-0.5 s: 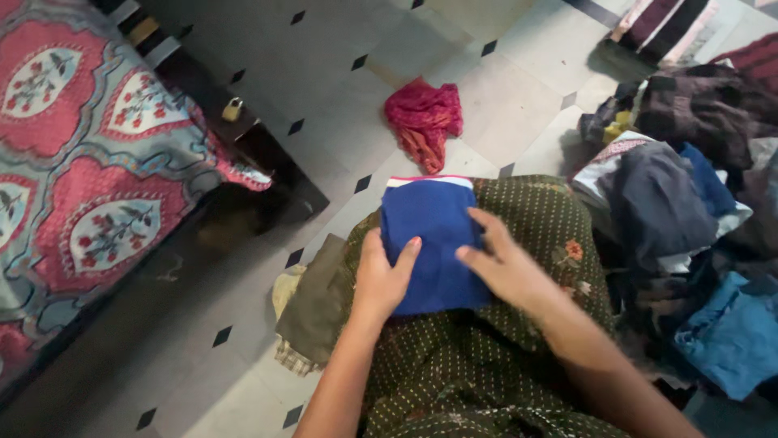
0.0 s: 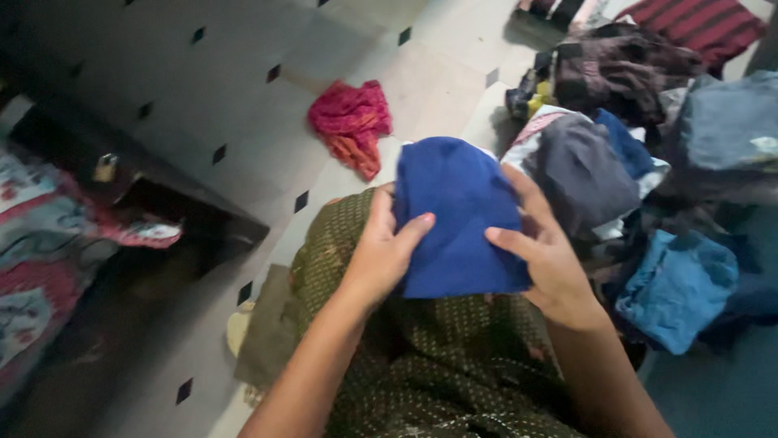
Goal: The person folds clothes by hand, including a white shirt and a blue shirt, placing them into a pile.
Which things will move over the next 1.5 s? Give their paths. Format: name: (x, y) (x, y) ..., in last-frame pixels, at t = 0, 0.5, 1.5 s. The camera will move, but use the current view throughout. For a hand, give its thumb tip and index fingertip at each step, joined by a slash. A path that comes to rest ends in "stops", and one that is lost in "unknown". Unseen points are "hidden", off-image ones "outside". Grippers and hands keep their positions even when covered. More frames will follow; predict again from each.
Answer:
folded blue garment with white trim: (459, 219) (643, 133) (616, 170)
left hand: (428, 215)/(413, 184) (498, 137)/(485, 111) (370, 72)/(364, 66)
right hand: (491, 237)/(498, 170) (655, 170)/(717, 116) (524, 161)/(544, 130)

